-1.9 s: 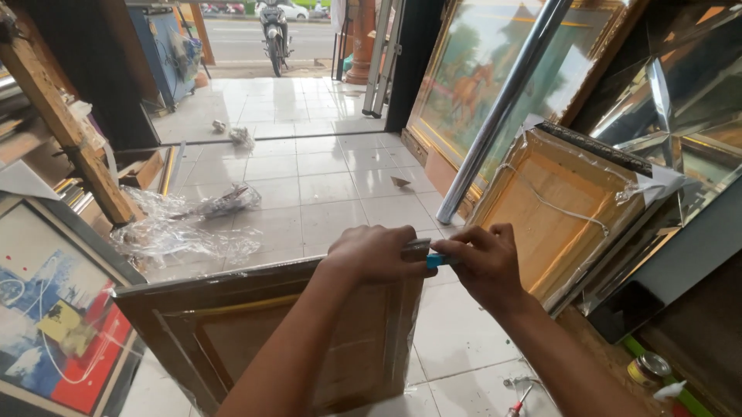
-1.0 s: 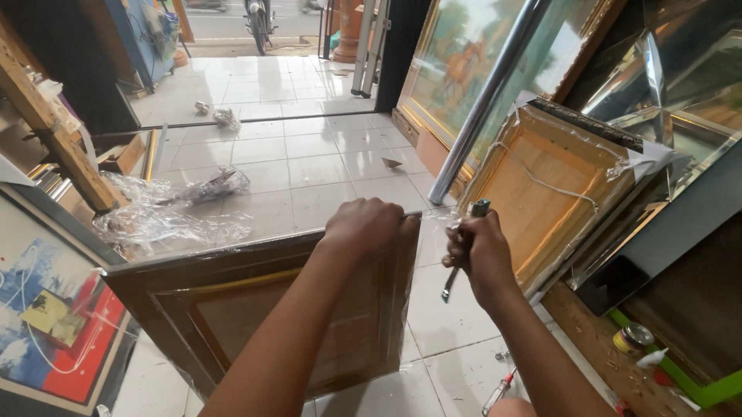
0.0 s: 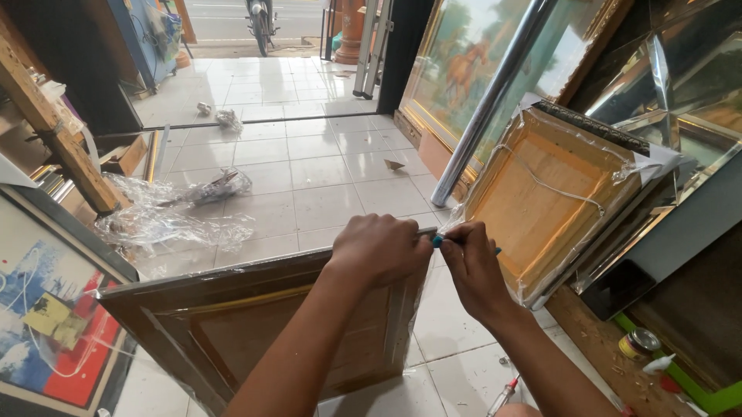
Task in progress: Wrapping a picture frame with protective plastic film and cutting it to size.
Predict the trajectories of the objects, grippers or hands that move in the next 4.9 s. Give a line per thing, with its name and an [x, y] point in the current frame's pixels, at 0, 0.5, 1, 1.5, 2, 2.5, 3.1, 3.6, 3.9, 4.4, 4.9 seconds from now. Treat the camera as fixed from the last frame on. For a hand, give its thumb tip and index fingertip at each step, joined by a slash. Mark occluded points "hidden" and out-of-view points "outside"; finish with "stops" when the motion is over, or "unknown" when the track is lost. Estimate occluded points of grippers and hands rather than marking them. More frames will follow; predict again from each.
plastic-wrapped picture frame with floral painting: [282, 331] [281, 338] [354, 312] [383, 307] [397, 298] [384, 281] [377, 271] [380, 271] [387, 284] stops
metal stapler with blue tip: [459, 244] [453, 246] [486, 233] [523, 207] [414, 233] [384, 220] [394, 223] [396, 235] [399, 252] [395, 274] [385, 240]
left hand: [424, 240]/[403, 252] [431, 261]/[404, 238] [283, 266]/[285, 249] [330, 258]/[335, 240] [274, 285]/[289, 268] [329, 243]/[321, 231] [337, 232]/[345, 217] [345, 234]/[351, 221] [370, 223]/[342, 233] [365, 236]/[345, 245] [359, 239]/[347, 246]
right hand: [443, 241]/[450, 235] [434, 246]/[445, 226] [458, 217]/[466, 209] [502, 196]/[515, 186] [407, 223]/[392, 219] [375, 228]/[350, 189] [371, 222]/[361, 213] [376, 223]/[367, 216] [380, 229]/[375, 228] [397, 246]/[387, 235] [380, 252]/[375, 253]

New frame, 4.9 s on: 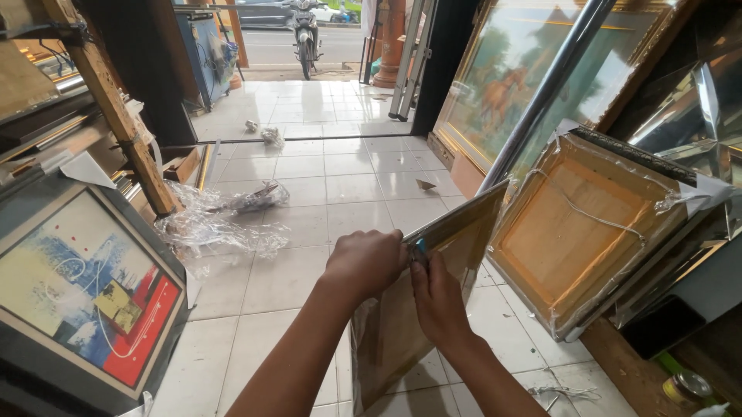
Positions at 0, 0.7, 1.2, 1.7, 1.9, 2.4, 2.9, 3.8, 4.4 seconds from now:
metal stapler with blue tip: [422, 255] [419, 251] [418, 251] [423, 272] [426, 242] [390, 264] [392, 285] [408, 293] [386, 275]
left hand: [399, 252]/[386, 257] [399, 251]/[384, 261] [395, 257]/[392, 247] [389, 257]/[384, 241] [365, 286]/[365, 247] [344, 282]/[349, 266] [344, 290]/[343, 281] [356, 266]/[362, 257] [365, 278]/[371, 264]
right hand: [417, 265]/[412, 266] [409, 263]/[411, 262] [408, 275]/[417, 261] [409, 265]/[407, 264] [413, 258]/[412, 234] [393, 269]/[365, 256] [379, 271]/[372, 263] [411, 278]/[396, 259] [377, 289]/[387, 286]

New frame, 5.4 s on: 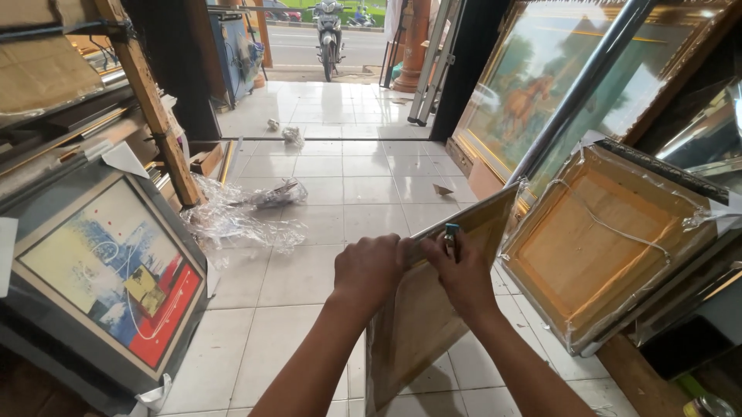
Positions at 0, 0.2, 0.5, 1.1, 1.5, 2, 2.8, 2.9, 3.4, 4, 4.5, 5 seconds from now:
metal stapler with blue tip: [451, 243] [443, 255] [446, 265] [426, 255] [420, 254] [426, 258] [401, 275] [399, 276] [399, 291] [412, 291] [397, 285] [399, 287]
left hand: [401, 243]/[392, 254] [399, 252]/[394, 251] [402, 252]/[395, 253] [406, 255]/[396, 266] [404, 259]/[392, 268] [390, 283]/[383, 254] [366, 301]/[377, 284] [367, 300]/[376, 288] [377, 282]/[383, 273] [376, 281]/[377, 270] [378, 287]/[377, 272] [384, 294]/[384, 274]
right hand: [418, 245]/[436, 255] [417, 249]/[416, 237] [445, 253]/[442, 239] [419, 269]/[426, 265] [413, 276]/[427, 268] [412, 273]/[400, 244] [390, 283]/[379, 271] [392, 283]/[377, 273] [382, 282]/[381, 276] [410, 296]/[401, 275] [397, 298]/[394, 294] [390, 297]/[401, 298]

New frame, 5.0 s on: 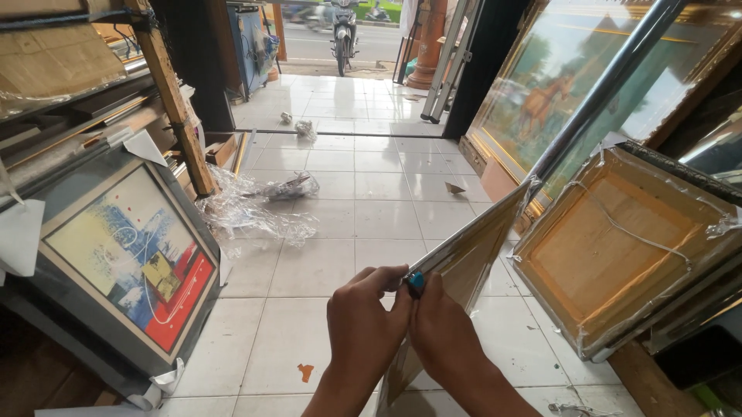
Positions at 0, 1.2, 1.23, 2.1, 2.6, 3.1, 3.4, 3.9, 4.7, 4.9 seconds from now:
plastic-wrapped picture frame with floral painting: [448, 306] [421, 292] [418, 297] [383, 368] [376, 367] [388, 355] [382, 398] [375, 391] [373, 372] [376, 369]
metal stapler with blue tip: [417, 285] [557, 246] [561, 244] [539, 389] [503, 389] [525, 397] [547, 398] [551, 327] [492, 328] [496, 325]
left hand: [405, 292]/[405, 271] [337, 305]/[324, 289] [337, 299]/[327, 281] [335, 407]/[339, 394] [318, 416]/[328, 402] [328, 360]/[332, 340] [327, 356]/[323, 326] [436, 375]/[431, 319] [435, 329]/[421, 311] [434, 312]/[441, 291]
right hand: [408, 295]/[419, 297] [538, 211]/[546, 201] [544, 215]/[550, 207] [529, 383]/[530, 379] [497, 390]/[483, 391] [541, 353]/[528, 350] [551, 356]/[528, 355] [533, 333]/[530, 325] [483, 321]/[475, 306] [487, 311]/[467, 303]

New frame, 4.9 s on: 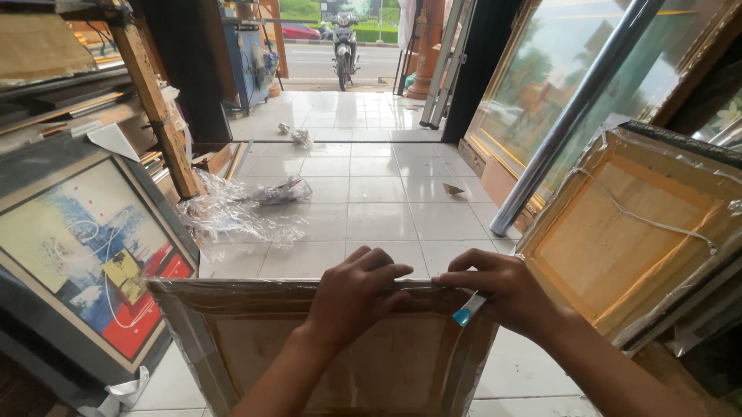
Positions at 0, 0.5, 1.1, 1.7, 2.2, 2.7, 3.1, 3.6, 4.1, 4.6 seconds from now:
plastic-wrapped picture frame with floral painting: [334, 361] [325, 348] [327, 362] [321, 359] [319, 367] [322, 363] [323, 362] [324, 369] stops
metal stapler with blue tip: [471, 308] [466, 319] [458, 312] [453, 321] [450, 312] [453, 325] [454, 350] [435, 314] stops
left hand: [401, 296]/[407, 272] [393, 289]/[403, 290] [407, 291]/[408, 287] [397, 298]/[405, 290] [399, 277]/[383, 294] [399, 284]/[391, 291] [398, 286]/[393, 285] [409, 302]/[383, 309] [404, 308]/[385, 316] [412, 318]/[381, 316]
right hand: [462, 295]/[435, 283] [443, 296]/[432, 289] [442, 289]/[429, 287] [431, 296]/[431, 292] [436, 286]/[429, 287] [446, 295]/[436, 286] [459, 285]/[459, 311] [443, 325]/[441, 313] [436, 329]/[448, 322] [434, 324]/[452, 322]

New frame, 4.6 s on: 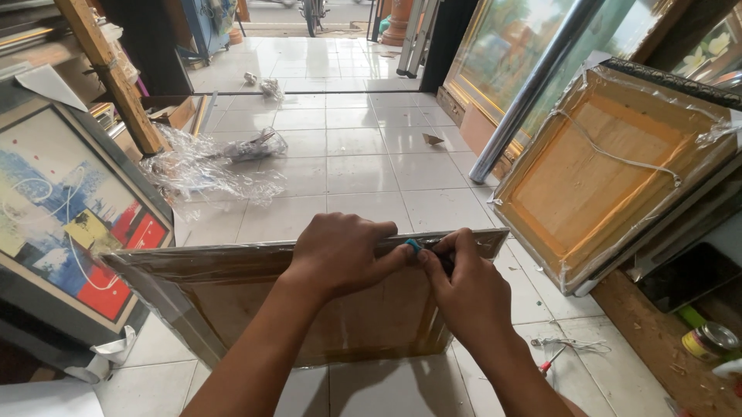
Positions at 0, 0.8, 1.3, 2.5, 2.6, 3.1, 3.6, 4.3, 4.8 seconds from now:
plastic-wrapped picture frame with floral painting: [319, 308] [344, 311] [348, 299] [350, 304] [352, 308] [357, 309] [308, 317] [304, 304] [299, 305]
metal stapler with blue tip: [424, 251] [481, 276] [438, 228] [428, 227] [465, 245] [471, 258] [485, 252] [465, 251] [491, 267]
left hand: [406, 250]/[373, 252] [421, 248]/[390, 237] [407, 227]/[388, 237] [409, 246]/[396, 225] [379, 288]/[385, 203] [326, 265]/[312, 250] [258, 268]/[253, 236] [439, 220]/[410, 234] [423, 223]/[395, 236]
right hand: [426, 257]/[443, 254] [498, 225]/[483, 251] [443, 236]/[439, 235] [434, 224]/[441, 241] [450, 232]/[438, 236] [448, 252]/[439, 257] [464, 258]/[464, 216] [462, 219]/[454, 227] [473, 239]/[487, 216]

